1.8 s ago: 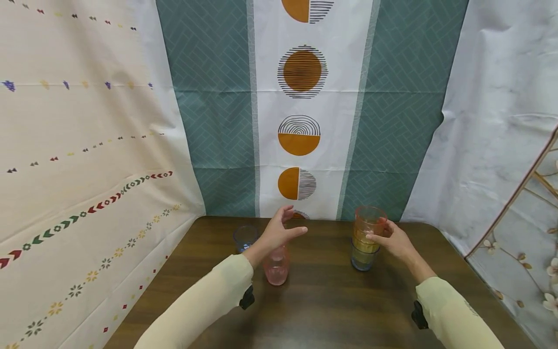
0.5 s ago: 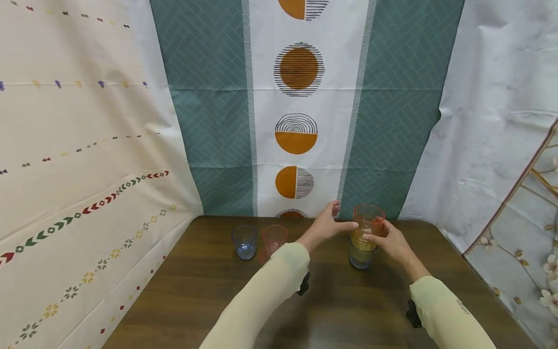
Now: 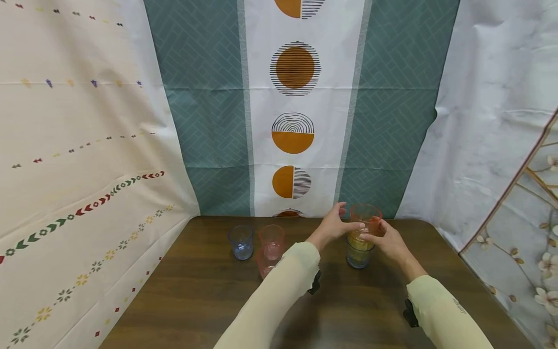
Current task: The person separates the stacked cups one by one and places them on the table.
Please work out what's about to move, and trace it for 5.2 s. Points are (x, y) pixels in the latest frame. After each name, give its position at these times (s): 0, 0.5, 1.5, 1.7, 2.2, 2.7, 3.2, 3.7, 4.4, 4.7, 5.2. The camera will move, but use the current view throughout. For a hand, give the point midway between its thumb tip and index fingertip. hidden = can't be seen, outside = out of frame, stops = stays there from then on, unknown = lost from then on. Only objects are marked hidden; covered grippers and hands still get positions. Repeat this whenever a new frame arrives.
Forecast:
pink translucent cup: (364, 222) (365, 221) (364, 220) (364, 215) (357, 202) (343, 193) (319, 189) (296, 191) (262, 198) (251, 206) (238, 219)
left hand: (352, 213) (359, 214) (360, 211) (359, 206) (350, 190) (335, 182) (312, 180) (289, 183) (253, 189) (241, 198) (227, 211)

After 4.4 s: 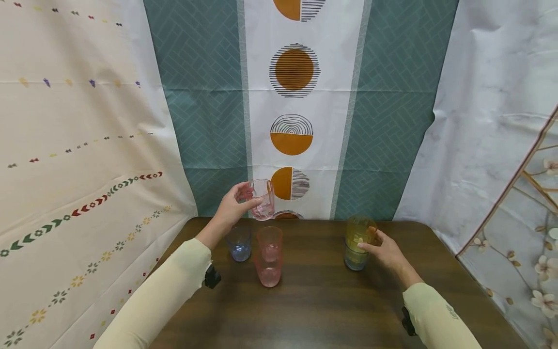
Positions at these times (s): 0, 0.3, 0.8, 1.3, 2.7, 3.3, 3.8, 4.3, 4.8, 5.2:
pink translucent cup: (261, 200) (249, 207) (237, 220) (232, 232) (233, 261) (234, 265) stops
left hand: (252, 191) (240, 199) (225, 212) (221, 226) (223, 256) (224, 260) (224, 261) (223, 256) (223, 243) (237, 226)

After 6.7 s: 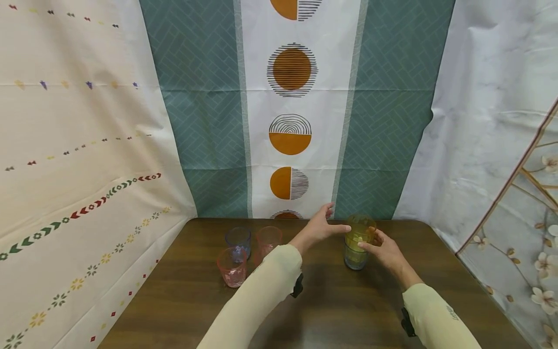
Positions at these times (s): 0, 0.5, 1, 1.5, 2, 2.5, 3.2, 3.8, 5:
yellow translucent cup: (359, 234) (359, 234) (360, 233) (359, 233) (359, 232) (357, 224) (349, 211) (334, 201) (253, 181)
left hand: (339, 214) (348, 222) (355, 225) (356, 227) (355, 222) (352, 213) (341, 201) (327, 191) (245, 171)

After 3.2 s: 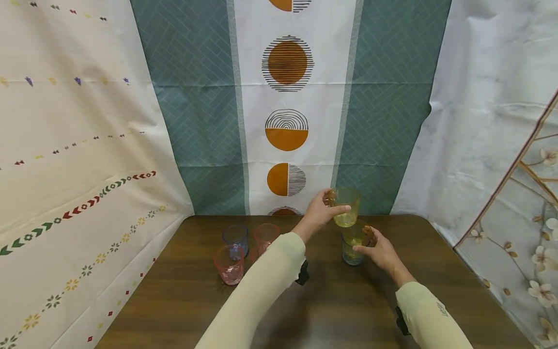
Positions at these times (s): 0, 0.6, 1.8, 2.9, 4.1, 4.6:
yellow translucent cup: (346, 207) (331, 197) (249, 178) (199, 209) (205, 234) (207, 242)
left hand: (338, 197) (324, 187) (240, 168) (189, 201) (196, 228) (199, 236)

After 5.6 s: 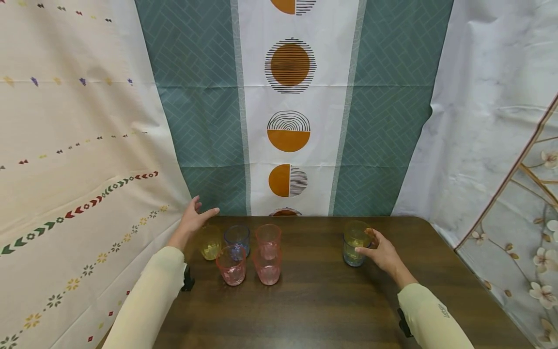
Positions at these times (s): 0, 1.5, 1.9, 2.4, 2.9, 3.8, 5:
left hand: (204, 202) (281, 186) (300, 191) (321, 203) (338, 219) (347, 231) (353, 229)

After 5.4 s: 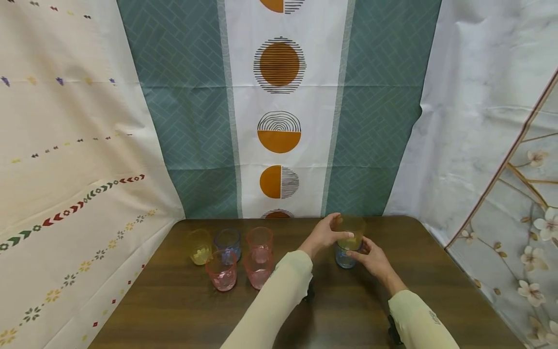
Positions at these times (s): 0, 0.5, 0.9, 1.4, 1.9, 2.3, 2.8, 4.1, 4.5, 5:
yellow translucent cup: (350, 234) (345, 219) (332, 206) (303, 196) (272, 196) (251, 195) (221, 200) (173, 238) (177, 249) (180, 261)
left hand: (345, 223) (338, 209) (324, 196) (295, 185) (265, 185) (242, 184) (210, 189) (158, 229) (165, 242) (168, 256)

